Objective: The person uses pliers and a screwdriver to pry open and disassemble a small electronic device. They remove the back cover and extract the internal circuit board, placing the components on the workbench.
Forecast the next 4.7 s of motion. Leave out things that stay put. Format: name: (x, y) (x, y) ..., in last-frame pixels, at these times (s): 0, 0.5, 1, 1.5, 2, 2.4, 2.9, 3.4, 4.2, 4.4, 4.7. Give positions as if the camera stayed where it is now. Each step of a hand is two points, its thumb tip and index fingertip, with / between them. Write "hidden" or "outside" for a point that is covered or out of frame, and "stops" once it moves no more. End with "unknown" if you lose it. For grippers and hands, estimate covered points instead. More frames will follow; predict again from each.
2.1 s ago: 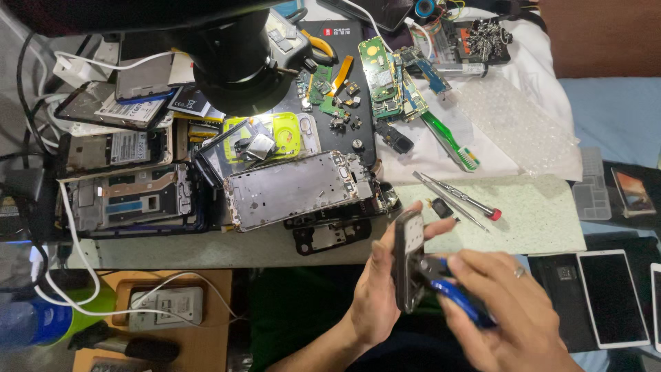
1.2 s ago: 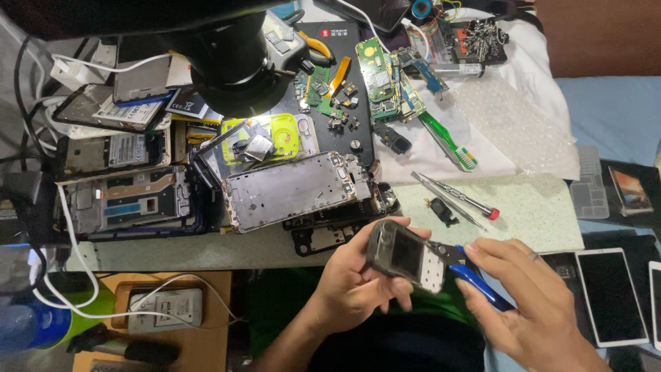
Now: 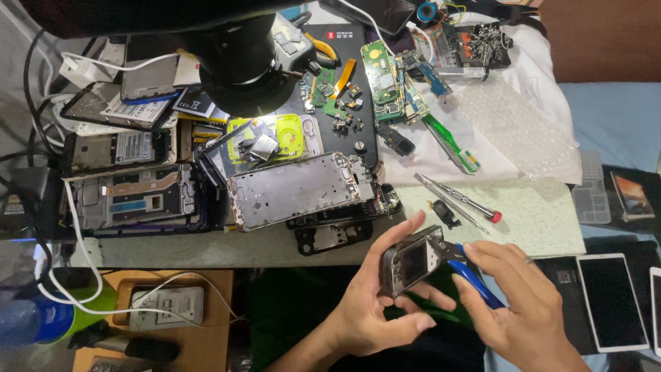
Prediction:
small partly disassembled keypad phone: (412, 261) (404, 258) (407, 264) (410, 262) (411, 269) (409, 267) (397, 270) (399, 271) (400, 263) (398, 262) (391, 261)
blue-handled cutting pliers: (470, 271) (470, 289) (462, 308) (451, 282) (455, 274) (457, 271) (396, 218) (354, 198) (362, 189) (365, 183) (436, 205)
left hand: (433, 321)/(412, 219) (393, 257)/(400, 208) (366, 224)/(433, 219) (390, 263)/(397, 214) (424, 314)/(416, 232) (420, 303)/(416, 230) (415, 303)/(409, 235) (416, 299)/(413, 243) (407, 282)/(408, 238) (402, 277)/(409, 236) (386, 272)/(396, 226)
right hand: (461, 281)/(472, 251) (463, 302)/(472, 271) (459, 323)/(463, 288) (446, 295)/(455, 260) (448, 286)/(459, 258) (450, 285)/(462, 257) (401, 237)/(399, 200) (356, 215)/(349, 172) (360, 203)/(354, 176) (364, 197)/(358, 168) (433, 223)/(439, 184)

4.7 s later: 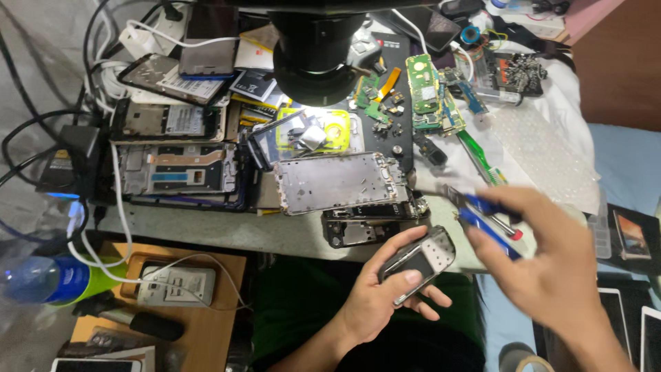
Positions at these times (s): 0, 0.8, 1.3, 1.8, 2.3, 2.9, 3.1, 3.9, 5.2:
small partly disassembled keypad phone: (418, 265) (422, 267) (415, 263) (417, 260) (419, 261) (418, 260) (423, 260) (427, 265) (447, 258)
blue-handled cutting pliers: (479, 214) (497, 282) (496, 282) (475, 293) (474, 293) (470, 292) (472, 293) (481, 305) (487, 315)
left hand: (416, 275)/(425, 232) (390, 254)/(427, 235) (383, 250)/(423, 233) (388, 250)/(425, 230) (390, 252)/(425, 234) (390, 252)/(422, 233) (394, 253)/(407, 222) (437, 305)/(430, 241) (435, 259)/(437, 212)
right hand: (473, 231)/(485, 193) (484, 294)/(507, 257) (486, 299)/(506, 260) (473, 309)/(489, 275) (470, 308)/(486, 274) (465, 303)/(479, 273) (466, 303)/(480, 275) (480, 318)/(489, 284) (482, 332)/(494, 291)

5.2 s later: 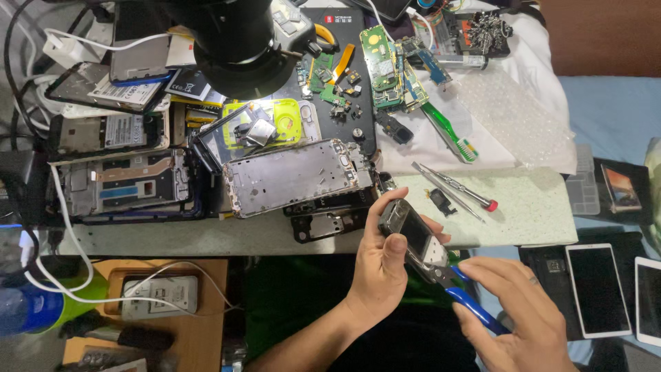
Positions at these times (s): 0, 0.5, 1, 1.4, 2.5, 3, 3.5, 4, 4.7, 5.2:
small partly disassembled keypad phone: (413, 239) (413, 240) (412, 239) (413, 239) (427, 279) (402, 242) (391, 246) (406, 262) (402, 260) (384, 243)
blue-handled cutting pliers: (463, 291) (459, 291) (456, 291) (455, 290) (466, 291) (455, 262) (452, 285) (444, 304) (447, 265) (445, 273)
left hand: (396, 243)/(404, 192) (400, 242)/(403, 192) (394, 240)/(402, 192) (395, 239)/(403, 193) (415, 240)/(451, 237) (420, 294)/(402, 220) (397, 271)/(389, 220) (382, 235)/(403, 202) (370, 255)/(413, 248) (400, 277)/(381, 212)
right hand: (460, 308)/(467, 266) (453, 308)/(458, 269) (450, 306)/(457, 268) (449, 307)/(457, 269) (460, 300)/(475, 267) (449, 275)/(464, 244) (448, 302)/(455, 266) (440, 318)/(446, 279) (444, 274)/(455, 244) (440, 289)/(449, 253)

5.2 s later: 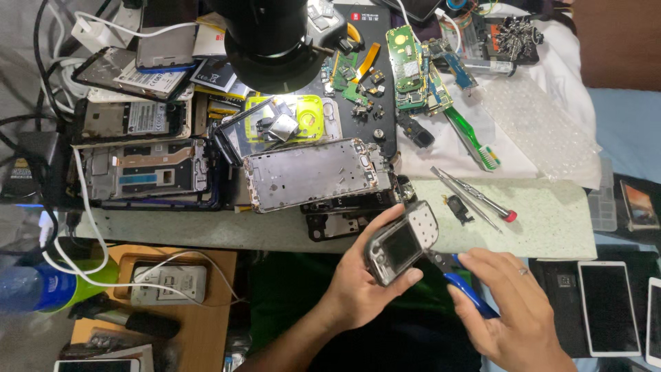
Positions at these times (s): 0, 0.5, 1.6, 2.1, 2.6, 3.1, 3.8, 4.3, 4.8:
small partly disassembled keypad phone: (401, 243) (427, 273) (403, 271) (410, 258) (425, 251) (427, 283) (405, 256) (426, 246) (429, 278)
blue-handled cutting pliers: (461, 277) (463, 310) (452, 279) (467, 283) (479, 297) (461, 297) (463, 280) (483, 291) (468, 303)
left hand: (416, 278)/(398, 211) (410, 253)/(417, 204) (374, 249)/(406, 220) (406, 316)/(401, 202) (416, 250)/(395, 193) (411, 231)/(448, 225) (363, 264)/(385, 197) (421, 268)/(410, 206) (410, 231)/(430, 216)
right hand: (454, 292)/(466, 257) (457, 319)/(466, 283) (447, 290)/(461, 258) (464, 299)/(474, 265) (474, 312)/(481, 278) (457, 313)/(465, 274) (456, 296)/(469, 261) (478, 308)/(487, 272) (465, 317)/(472, 280)

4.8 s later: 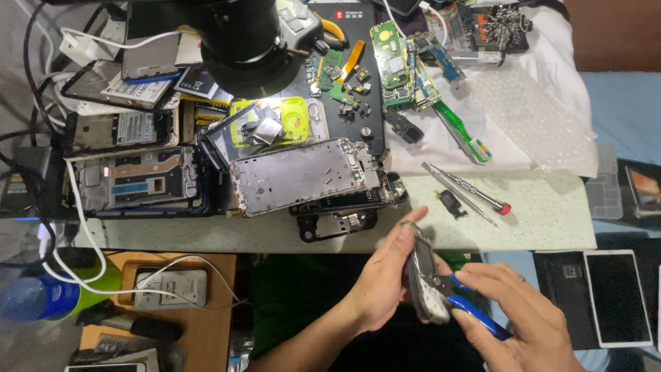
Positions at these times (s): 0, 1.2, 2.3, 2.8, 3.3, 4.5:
small partly disassembled keypad phone: (423, 274) (399, 259) (373, 266) (381, 264) (397, 268) (416, 236)
blue-handled cutting pliers: (463, 299) (465, 276) (364, 177) (437, 203) (464, 267) (480, 288)
left hand: (402, 228)/(425, 211) (378, 232)/(396, 202) (349, 243)/(370, 201) (352, 233)/(389, 205) (374, 237)/(407, 217) (389, 206)/(424, 209)
right hand: (459, 313)/(466, 275) (460, 292)/(474, 255) (366, 193)/(360, 157) (433, 221)/(437, 179) (461, 285)/(472, 243) (474, 304)/(487, 262)

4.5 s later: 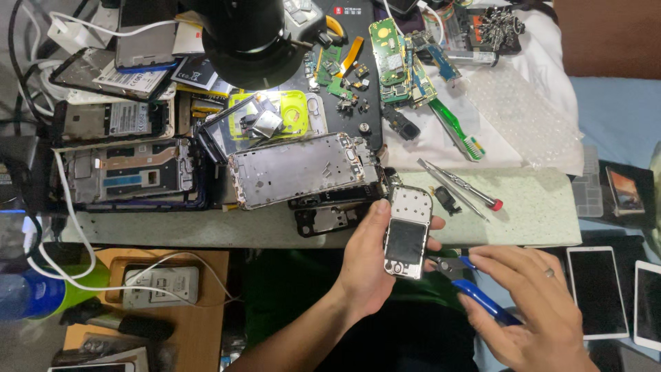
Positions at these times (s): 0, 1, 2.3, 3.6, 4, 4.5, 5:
small partly disassembled keypad phone: (408, 231) (396, 223) (387, 221) (387, 222) (381, 223) (376, 222) (374, 222)
blue-handled cutting pliers: (471, 282) (443, 295) (432, 293) (441, 288) (434, 290) stops
left hand: (381, 202)/(416, 205) (367, 216)/(396, 189) (367, 220)/(369, 178) (356, 217)/(369, 174) (355, 226)/(363, 181) (352, 229)/(360, 182) (350, 229)/(354, 182)
right hand: (465, 298)/(478, 257) (440, 311)/(456, 275) (425, 303)/(440, 279) (432, 304)/(450, 290) (429, 302)/(443, 265) (423, 301)/(437, 268) (425, 295)/(443, 284)

